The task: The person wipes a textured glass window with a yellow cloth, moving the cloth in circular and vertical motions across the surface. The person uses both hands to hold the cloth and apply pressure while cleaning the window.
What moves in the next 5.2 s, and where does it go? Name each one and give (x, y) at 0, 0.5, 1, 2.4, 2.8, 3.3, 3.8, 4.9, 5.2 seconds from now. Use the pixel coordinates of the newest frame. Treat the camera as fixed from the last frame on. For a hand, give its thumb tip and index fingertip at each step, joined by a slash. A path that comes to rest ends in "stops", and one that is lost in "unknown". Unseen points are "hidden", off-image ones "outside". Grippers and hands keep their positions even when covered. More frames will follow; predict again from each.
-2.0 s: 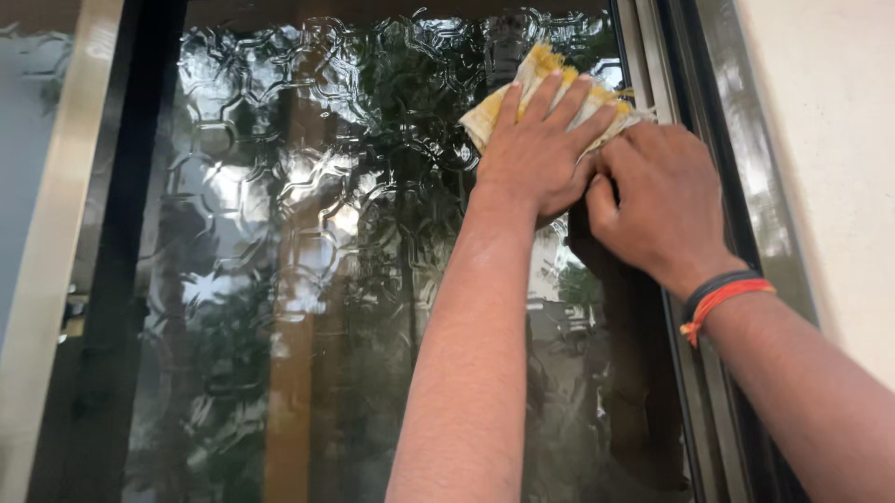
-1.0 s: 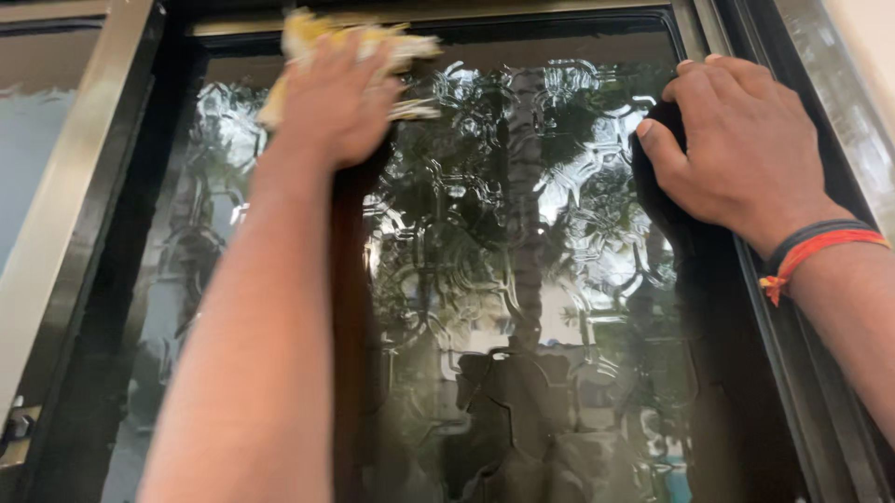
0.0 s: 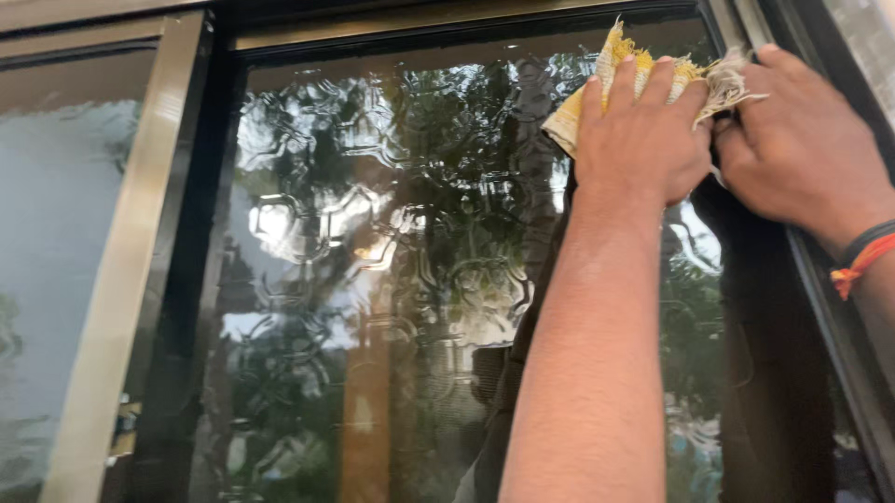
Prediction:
yellow and white fringed cloth: (632, 95) (269, 138) (418, 107) (367, 103) (648, 94) (255, 148) (367, 108) (253, 142) (477, 100)
left hand: (691, 122)/(686, 77) (340, 136)/(302, 105) (476, 111)/(455, 78) (424, 81)/(412, 93) (715, 120)/(695, 63) (323, 137)/(265, 104) (416, 99)/(389, 80) (304, 131)/(279, 116) (535, 107)/(517, 78)
right hand: (719, 125)/(726, 87) (716, 131)/(725, 92) (786, 87)/(805, 48) (751, 102)/(756, 92) (757, 108)/(778, 81) (726, 141)/(746, 131) (728, 137)/(745, 139) (737, 131)/(746, 133) (730, 134)/(744, 126)

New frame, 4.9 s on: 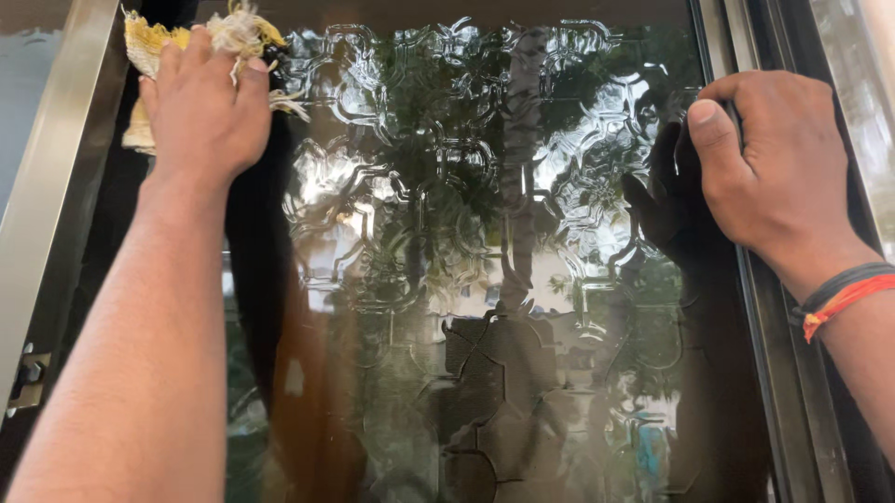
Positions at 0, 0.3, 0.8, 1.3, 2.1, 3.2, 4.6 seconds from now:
yellow and white fringed cloth: (200, 77) (448, 55) (514, 85) (220, 203) (605, 316) (462, 243) (367, 264)
left hand: (258, 71)/(233, 51) (507, 69)/(494, 34) (565, 111)/(561, 62) (279, 202)/(246, 167) (651, 390)/(665, 335) (527, 270)/(515, 205) (461, 288)/(405, 216)
right hand: (702, 113)/(714, 117) (695, 115)/(711, 109) (695, 119)/(733, 73) (702, 200)/(747, 150) (674, 330)/(710, 271) (691, 432)/(735, 375) (690, 451)/(735, 396)

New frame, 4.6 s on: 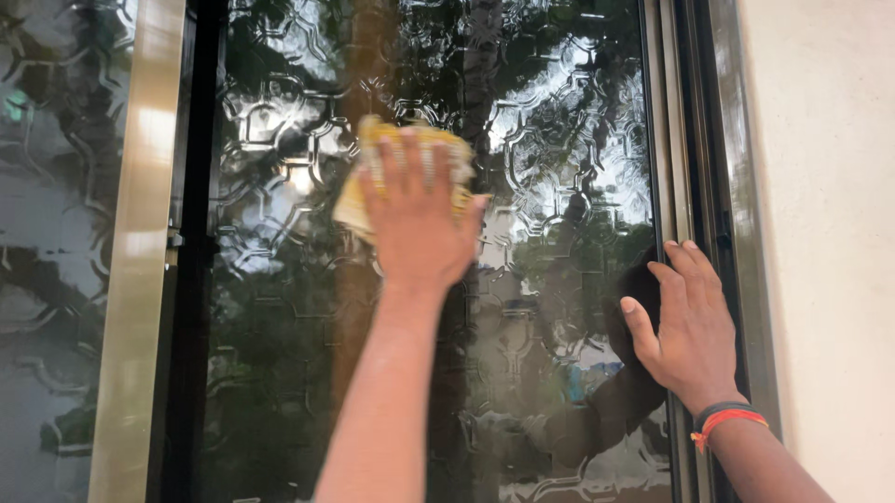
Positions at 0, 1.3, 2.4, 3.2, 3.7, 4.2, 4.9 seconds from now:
yellow and white fringed cloth: (406, 179) (563, 419) (311, 194) (321, 336) (370, 273) (405, 240) (425, 247)
left hand: (481, 196)/(435, 142) (579, 488)/(615, 426) (372, 223)/(347, 160) (380, 374)/(356, 302) (430, 312)/(399, 239) (456, 302)/(456, 233) (370, 268)/(375, 215)

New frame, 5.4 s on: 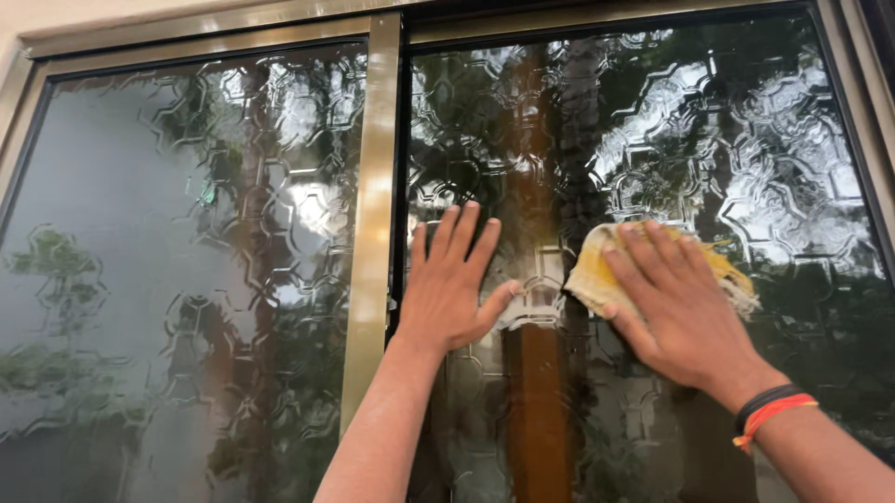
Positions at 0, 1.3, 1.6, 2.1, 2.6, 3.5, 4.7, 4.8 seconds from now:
yellow and white fringed cloth: (657, 271) (503, 126) (470, 145) (562, 145) (679, 184) (741, 318) (801, 401) (808, 378)
left hand: (509, 282)/(488, 219) (477, 250)/(432, 216) (474, 258)/(434, 220) (470, 252)/(433, 222) (461, 252)/(430, 216) (455, 268)/(428, 230) (459, 276)/(432, 235) (460, 276)/(434, 236)
right hand: (611, 306)/(613, 245) (452, 138)/(476, 105) (428, 158)/(437, 118) (510, 166)/(541, 111) (621, 205)/(664, 147) (673, 339)/(716, 272) (726, 428)/(758, 349) (731, 402)/(765, 326)

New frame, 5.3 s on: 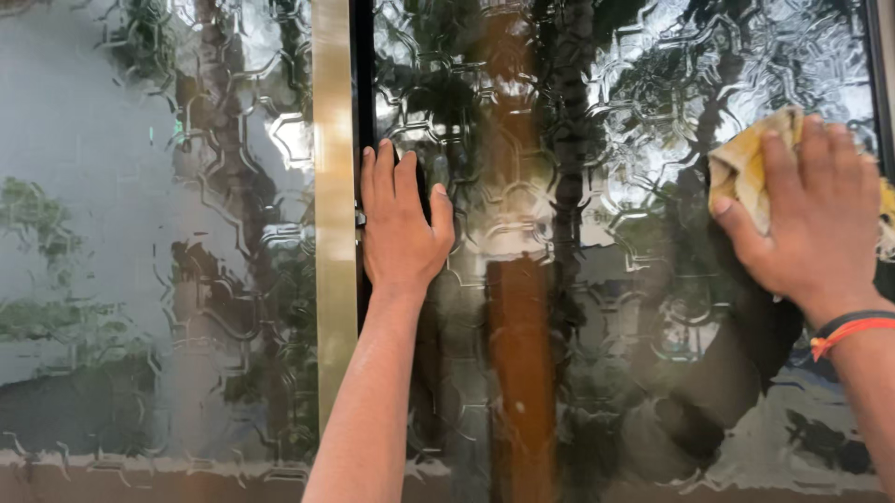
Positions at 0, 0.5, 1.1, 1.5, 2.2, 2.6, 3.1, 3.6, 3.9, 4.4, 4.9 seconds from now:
yellow and white fringed cloth: (794, 175) (739, 103) (567, 128) (559, 186) (559, 208) (562, 230) (647, 265) (790, 204) (794, 167) (569, 162) (573, 304)
right hand: (723, 202)/(777, 131) (695, 129)/(758, 84) (490, 159)/(528, 91) (486, 235)/(516, 151) (506, 214)/(523, 167) (502, 246)/(523, 182) (584, 282)/(611, 212) (719, 217)/(755, 144) (717, 164)/(777, 107) (501, 193)/(537, 119) (533, 349)/(529, 270)

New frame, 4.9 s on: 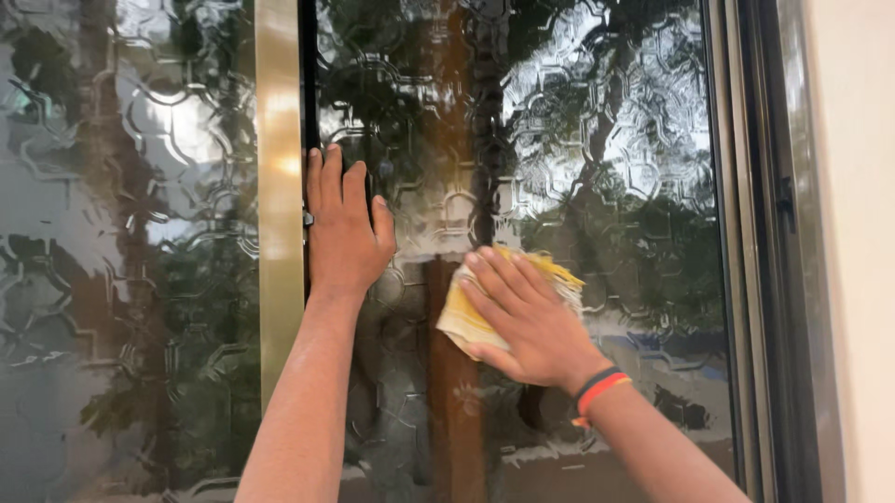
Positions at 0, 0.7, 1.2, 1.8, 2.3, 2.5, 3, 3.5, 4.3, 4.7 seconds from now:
yellow and white fringed cloth: (506, 300) (627, 184) (486, 252) (646, 236) (416, 370) (509, 294) (591, 235) (475, 356) (457, 289) (459, 417)
right hand: (472, 342)/(468, 271) (572, 177)/(619, 131) (435, 282)/(452, 212) (599, 241)/(622, 194) (401, 408)/(364, 366) (499, 324)/(482, 271) (538, 247)/(565, 203) (477, 387)/(440, 349) (419, 335)/(414, 277) (452, 457)/(418, 418)

